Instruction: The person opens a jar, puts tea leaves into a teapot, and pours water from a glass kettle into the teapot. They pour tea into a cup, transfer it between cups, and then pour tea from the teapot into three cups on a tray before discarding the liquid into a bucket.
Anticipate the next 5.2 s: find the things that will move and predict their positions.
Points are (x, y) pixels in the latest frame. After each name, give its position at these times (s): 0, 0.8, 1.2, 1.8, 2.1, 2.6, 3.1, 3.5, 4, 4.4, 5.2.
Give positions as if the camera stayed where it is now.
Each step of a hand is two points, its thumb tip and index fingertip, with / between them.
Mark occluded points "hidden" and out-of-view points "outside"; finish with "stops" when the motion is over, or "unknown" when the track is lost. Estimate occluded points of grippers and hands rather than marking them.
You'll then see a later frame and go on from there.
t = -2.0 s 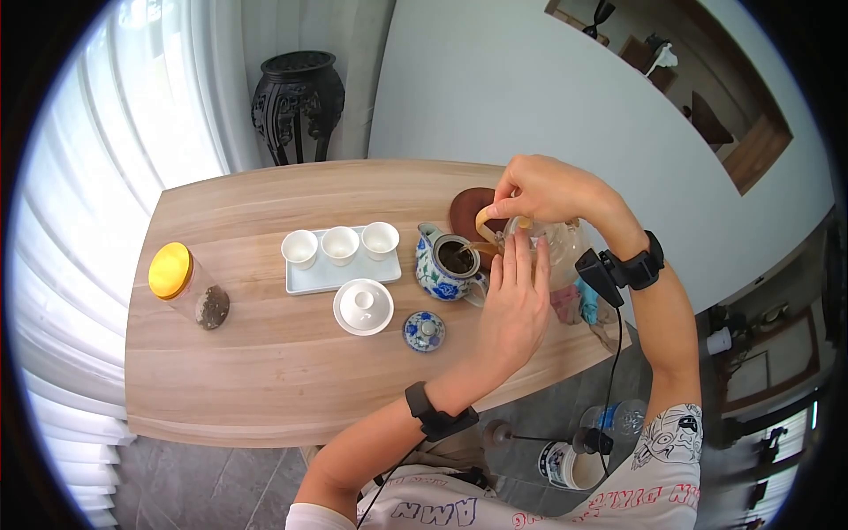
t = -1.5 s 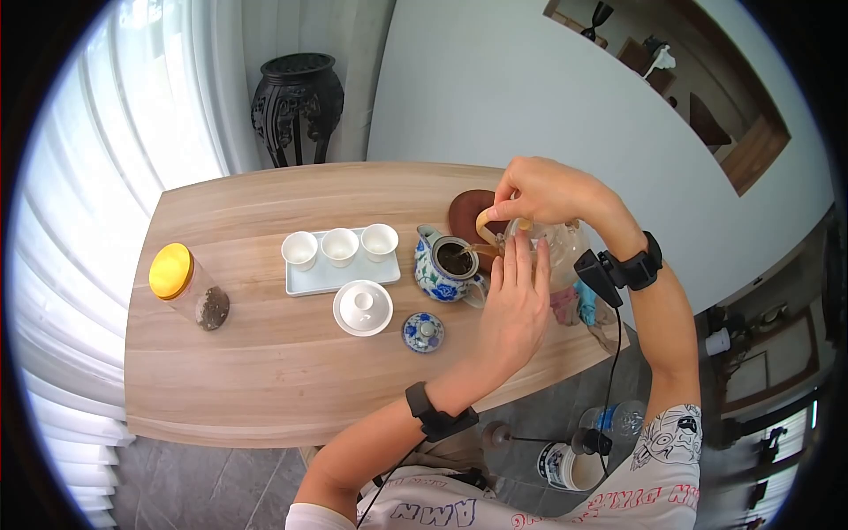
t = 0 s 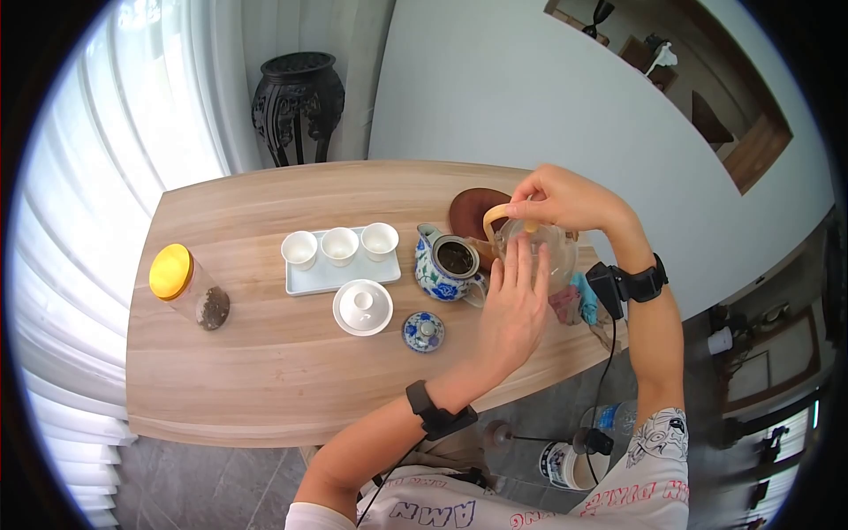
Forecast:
glass kettle with bamboo handle: (538, 252) (532, 230) (519, 217) (514, 219) (511, 219) (505, 221) (513, 215) stops
blue floral teapot lid: (423, 331) (423, 331) (423, 331) (423, 331) (423, 331) (423, 331) (423, 331) (425, 331) (465, 256) (456, 255) (455, 248)
left hand: (541, 304)/(539, 245) (449, 360)/(453, 312) (290, 391)/(276, 368) (294, 390)/(279, 370) (293, 389)/(280, 371) (295, 388)/(283, 372) (292, 369)/(279, 344) (320, 314)/(314, 296) (301, 287)/(298, 278) (307, 290)/(304, 279) (293, 271)/(282, 262)
right hand: (504, 214)/(523, 224) (557, 178)/(554, 196) (537, 169)/(536, 186) (526, 170)/(526, 185) (533, 167)/(532, 177) (527, 187)/(523, 193) (519, 266)/(516, 260) (441, 336)/(447, 318) (468, 260)/(477, 247) (456, 259)/(464, 247) (400, 274)/(399, 269)

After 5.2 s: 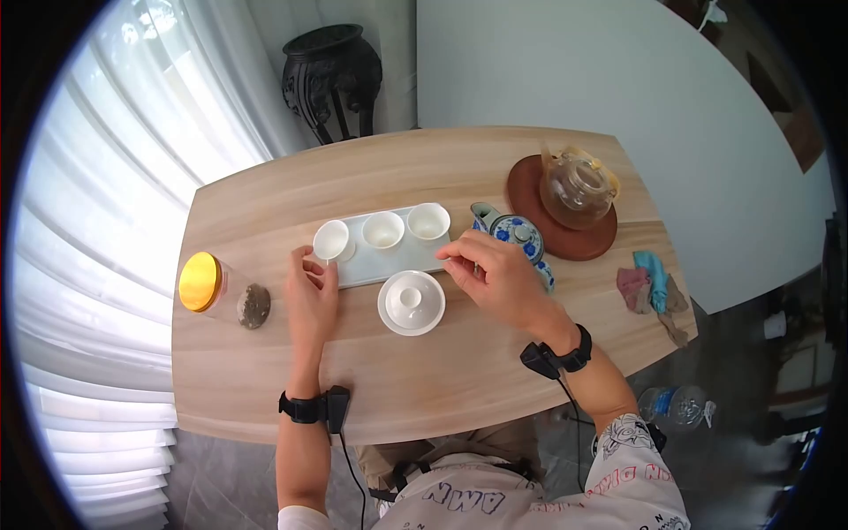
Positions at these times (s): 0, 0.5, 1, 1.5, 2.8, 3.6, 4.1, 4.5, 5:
pale rectangular tray: (390, 248) (389, 247) (388, 247) (388, 247) (396, 226) stops
small white teacup: (333, 241) (339, 243) (349, 242) (349, 240) (360, 214) (353, 216) stops
small white teacup: (428, 223) (428, 223) (428, 223) (428, 223) (434, 202) stops
left hand: (331, 264)/(319, 255) (336, 267)/(322, 249) (351, 273)/(349, 256) (345, 284)/(324, 266) (371, 230)/(354, 188) (378, 220)/(360, 181) (335, 241)/(329, 245) stops
right hand: (447, 268)/(447, 262) (501, 218)/(501, 211) (447, 279)/(446, 269) (460, 284)/(448, 272) (437, 219)/(435, 190) (531, 254)/(539, 219) (536, 280)/(553, 287) (531, 267)/(548, 272) (442, 219)/(438, 184)

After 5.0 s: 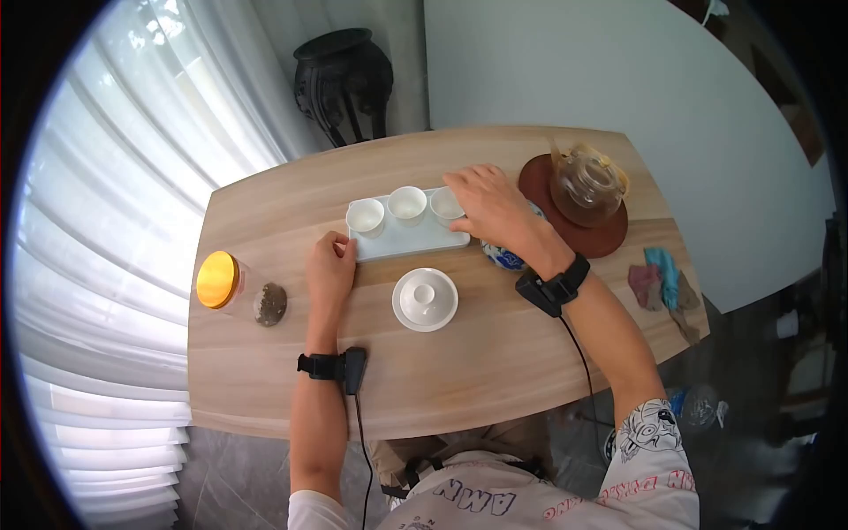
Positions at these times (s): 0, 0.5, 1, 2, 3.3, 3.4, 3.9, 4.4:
white gaiwan bowl: (425, 302) (425, 302) (425, 302) (428, 301) (450, 291) stops
left hand: (352, 243)/(346, 246) (380, 230)/(355, 196) (374, 225)/(337, 193) (432, 338)/(420, 258) (463, 317)/(445, 253) (456, 310)/(434, 249) (352, 252)/(337, 243) (353, 247)/(349, 248)
right hand: (455, 218)/(450, 183) (414, 224)/(407, 187) (450, 223)/(442, 194) (526, 251)/(530, 224) (564, 224)/(565, 235) (556, 228)/(559, 238) (551, 232)/(550, 239) (486, 295)/(483, 275)

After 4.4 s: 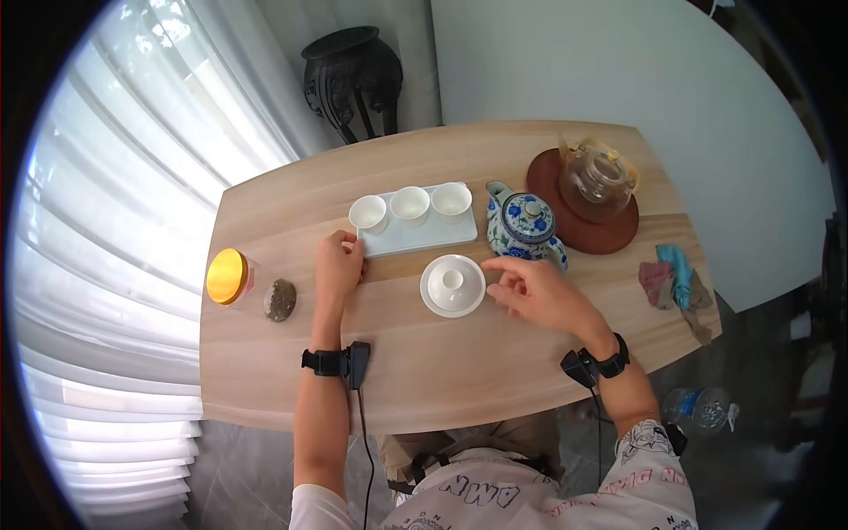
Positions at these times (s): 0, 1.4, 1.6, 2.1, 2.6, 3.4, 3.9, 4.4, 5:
white gaiwan lid: (452, 284) (452, 284) (452, 284) (452, 284) (452, 284) (452, 284) (452, 284) (452, 284) (435, 262)
white gaiwan bowl: (452, 288) (452, 288) (452, 288) (452, 288) (452, 288) (452, 288) (452, 287) (444, 272) (436, 266)
left hand: (360, 243)/(357, 244) (363, 236)/(358, 240) (364, 237)/(359, 241) (364, 238)/(358, 241) (363, 237)/(356, 240) (366, 231)/(361, 236) (449, 301)/(434, 251) (458, 304)/(440, 230) (449, 271)/(437, 247)
right hand: (490, 291)/(488, 271) (464, 264)/(474, 235) (530, 260)/(544, 231) (556, 263)/(569, 263) (495, 160)/(501, 163) (452, 168)/(467, 182) (562, 203)/(554, 200) (570, 239)/(570, 243) (565, 244)/(563, 274)

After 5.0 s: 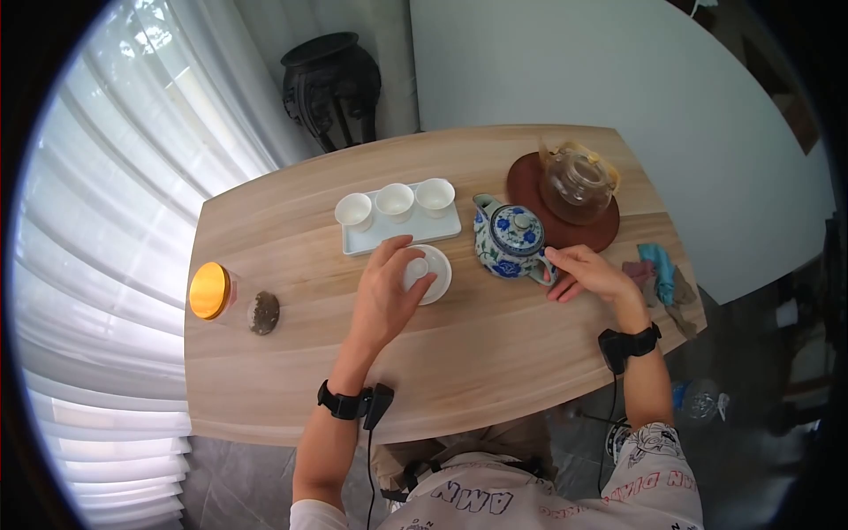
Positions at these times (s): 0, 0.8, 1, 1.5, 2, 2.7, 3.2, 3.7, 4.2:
white gaiwan lid: (420, 272) (391, 263) (383, 263) (387, 262) (375, 264) (363, 308) stops
left hand: (433, 278)/(420, 256) (392, 263)/(381, 244) (387, 260)/(376, 244) (392, 261)/(379, 245) (376, 260)/(364, 248) (372, 312)/(358, 296) (371, 314)/(359, 296) (371, 318)/(358, 299) (384, 306)/(357, 260)

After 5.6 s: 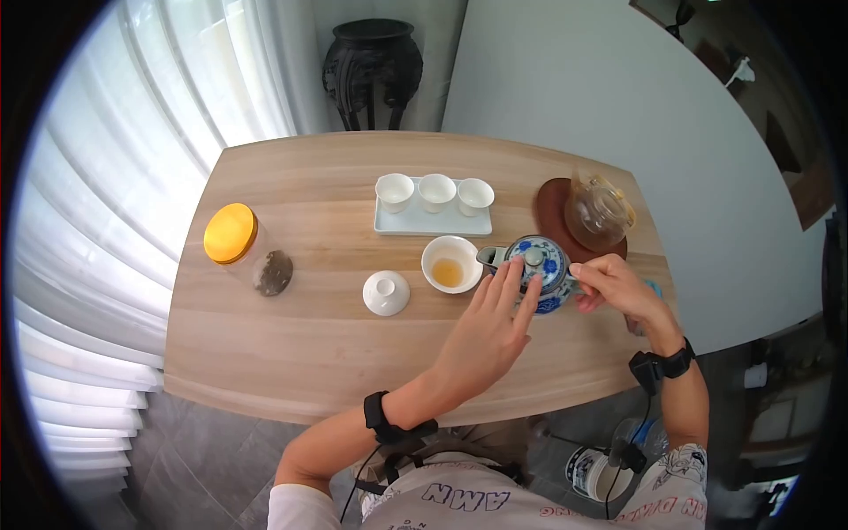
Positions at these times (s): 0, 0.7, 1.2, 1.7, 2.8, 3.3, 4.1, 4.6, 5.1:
blue floral teapot: (537, 274) (533, 263) (532, 260) (538, 251) (537, 278) (536, 258) (535, 252) (545, 253) (545, 253)
left hand: (524, 338)/(539, 276) (518, 331)/(525, 266) (518, 330)/(523, 264) (518, 324)/(525, 257) (528, 335)/(543, 272) (469, 261)/(466, 213) (446, 244)/(445, 205) (398, 222)/(396, 202) (394, 306)/(390, 276)
right hand: (571, 264)/(593, 296) (563, 248)/(587, 280) (561, 243)/(591, 275) (567, 235)/(588, 264) (577, 277)/(578, 310) (574, 270)/(565, 300) (567, 273)/(559, 303) (553, 304)/(557, 305) (509, 317)/(514, 311)

